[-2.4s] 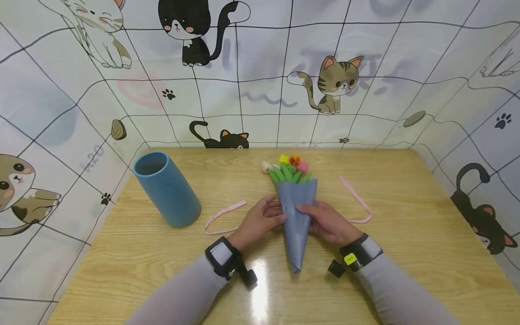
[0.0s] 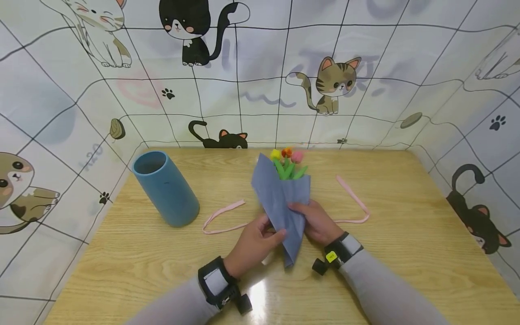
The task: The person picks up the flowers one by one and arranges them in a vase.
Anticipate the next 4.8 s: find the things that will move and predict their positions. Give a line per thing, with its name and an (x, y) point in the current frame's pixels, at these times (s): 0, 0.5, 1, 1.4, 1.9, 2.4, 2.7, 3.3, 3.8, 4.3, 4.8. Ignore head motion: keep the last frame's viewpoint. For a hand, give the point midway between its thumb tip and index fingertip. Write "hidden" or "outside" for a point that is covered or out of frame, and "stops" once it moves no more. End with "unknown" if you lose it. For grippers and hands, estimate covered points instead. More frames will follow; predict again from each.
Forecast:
blue wrapping paper: (286, 206) (282, 205) (291, 214) (290, 216) (289, 218) (289, 218) (290, 218) (288, 217) (286, 216) stops
bunch of pastel tulips: (288, 170) (276, 169) stops
left hand: (289, 222) (296, 236) (304, 247) (305, 258) (304, 264) (291, 249) (288, 246) (286, 244) (276, 236) (262, 242) (266, 235)
right hand: (291, 200) (294, 195) (326, 174) (354, 161) (299, 215) (299, 222) (299, 223) (298, 221) (300, 219) (303, 216) (309, 211)

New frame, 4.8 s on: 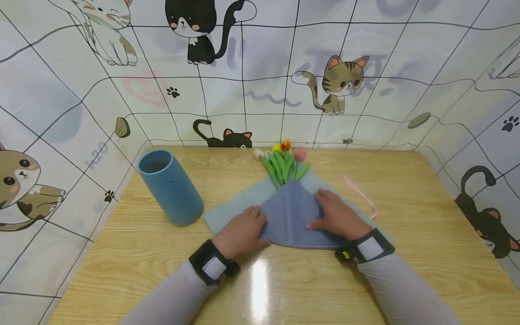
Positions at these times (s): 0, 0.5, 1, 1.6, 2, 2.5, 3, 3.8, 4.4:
blue wrapping paper: (291, 213) (291, 211) (292, 211) (295, 225) (295, 222) (294, 217) (296, 214) (297, 208) (297, 208)
yellow tulip: (282, 172) (282, 171) (284, 181) stops
bunch of pastel tulips: (284, 171) (285, 170) (286, 178) stops
pink ribbon: (363, 196) (362, 193) (363, 194) (363, 194) (362, 187) (363, 179) (364, 175) (364, 169) (364, 167)
left hand: (270, 235) (272, 220) (266, 213) (271, 240) (273, 236) (275, 223) unknown
right hand: (314, 211) (315, 204) (329, 213) (328, 236) (324, 231) (321, 217) unknown

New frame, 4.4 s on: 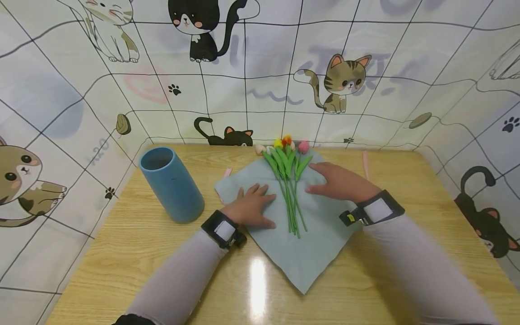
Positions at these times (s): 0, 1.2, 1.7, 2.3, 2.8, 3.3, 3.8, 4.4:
blue wrapping paper: (298, 207) (298, 208) (298, 208) (298, 208) (298, 208) (298, 208) (300, 209) (310, 210)
blue vase: (172, 185) (172, 185) (172, 185) (172, 185) (172, 184) (175, 183) (185, 180) (199, 180)

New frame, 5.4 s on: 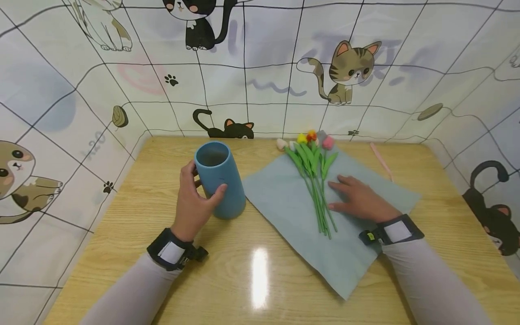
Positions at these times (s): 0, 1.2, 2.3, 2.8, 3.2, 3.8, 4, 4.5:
red-orange tulip: (315, 178) (315, 178) (315, 178) (315, 179) (317, 178) (322, 166) (320, 163) (322, 143)
right hand: (333, 195) (334, 178) (318, 177) (318, 182) (321, 180) (325, 171) (323, 168) (324, 145)

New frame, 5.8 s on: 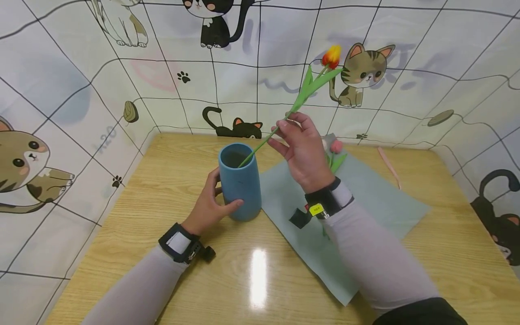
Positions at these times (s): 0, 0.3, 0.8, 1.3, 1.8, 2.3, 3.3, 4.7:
red-orange tulip: (293, 109) (286, 107) (271, 103) (256, 109) (250, 119) (249, 133) stops
right hand: (286, 118) (277, 124) (262, 131) (254, 142) (253, 148) (256, 149) (312, 153) (323, 181)

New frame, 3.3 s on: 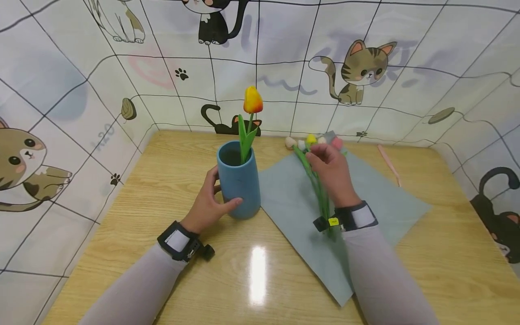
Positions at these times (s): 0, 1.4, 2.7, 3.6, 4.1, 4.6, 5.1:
yellow tulip: (318, 181) (318, 181) (326, 181) (347, 162) (323, 173) (309, 140) (305, 112)
right hand: (311, 151) (322, 180) (326, 173) (340, 147) (340, 146) (326, 127) (310, 112)

